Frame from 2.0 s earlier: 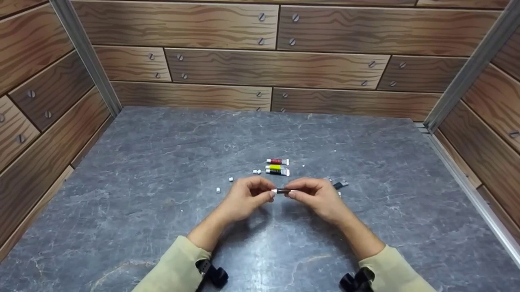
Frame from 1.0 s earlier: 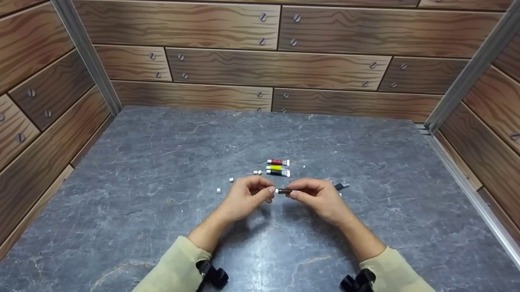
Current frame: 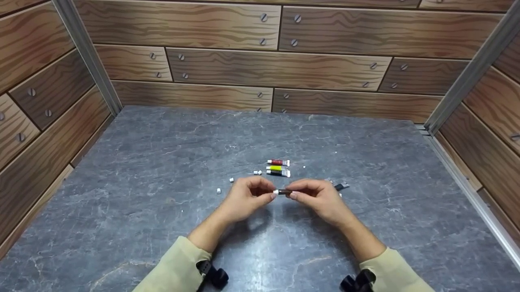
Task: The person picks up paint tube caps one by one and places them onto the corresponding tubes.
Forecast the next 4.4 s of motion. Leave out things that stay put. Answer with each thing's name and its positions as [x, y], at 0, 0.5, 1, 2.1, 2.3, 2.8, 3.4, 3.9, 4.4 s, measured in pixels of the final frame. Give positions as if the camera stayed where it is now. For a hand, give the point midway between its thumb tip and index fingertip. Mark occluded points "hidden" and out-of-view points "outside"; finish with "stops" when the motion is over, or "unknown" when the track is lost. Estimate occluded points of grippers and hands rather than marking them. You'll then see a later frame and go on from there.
dark brown paint tube: [284, 192] [285, 192] [284, 195] [282, 172] [282, 171] [281, 172] [279, 175] stops
small white cap: [276, 192] [277, 192] [276, 195] [272, 172] [272, 171] [271, 172] [270, 175] stops
left hand: [283, 196] [283, 195] [283, 198] [280, 176] [280, 175] [279, 177] [278, 180] stops
right hand: [296, 194] [296, 195] [295, 197] [298, 176] [297, 175] [297, 176] [296, 179] [295, 181] [294, 183]

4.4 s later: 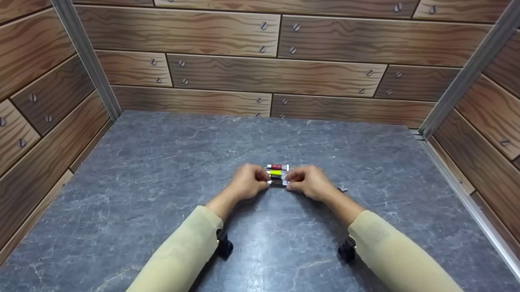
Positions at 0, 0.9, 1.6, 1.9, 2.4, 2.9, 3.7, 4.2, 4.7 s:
dark green paint tube: [337, 192] [337, 192] [337, 192] [337, 192] [337, 192] [335, 192] [337, 188] [335, 184] [325, 182]
left hand: [276, 186] [276, 187] [269, 180] [263, 178] [247, 175] [240, 175] [251, 172] [258, 174] [260, 177]
right hand: [293, 187] [293, 189] [316, 173] [330, 178] [340, 190] [340, 194] [340, 190] [339, 188] [331, 186]

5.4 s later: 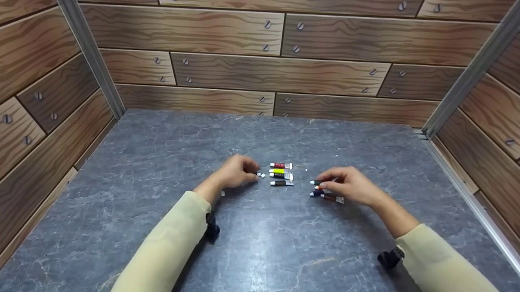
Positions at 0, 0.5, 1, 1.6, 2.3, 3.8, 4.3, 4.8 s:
dark green paint tube: [318, 182] [316, 184] [313, 185] [309, 185] [304, 185] [291, 193] [287, 195] [287, 196]
small white cap: [259, 174] [259, 174] [258, 174] [252, 171] [260, 183] [273, 193] stops
left hand: [267, 178] [268, 179] [268, 180] [262, 176] [269, 186] [281, 196] [282, 199] [282, 201]
right hand: [323, 187] [321, 188] [319, 189] [315, 189] [313, 189] [302, 195] [299, 198] [298, 200]

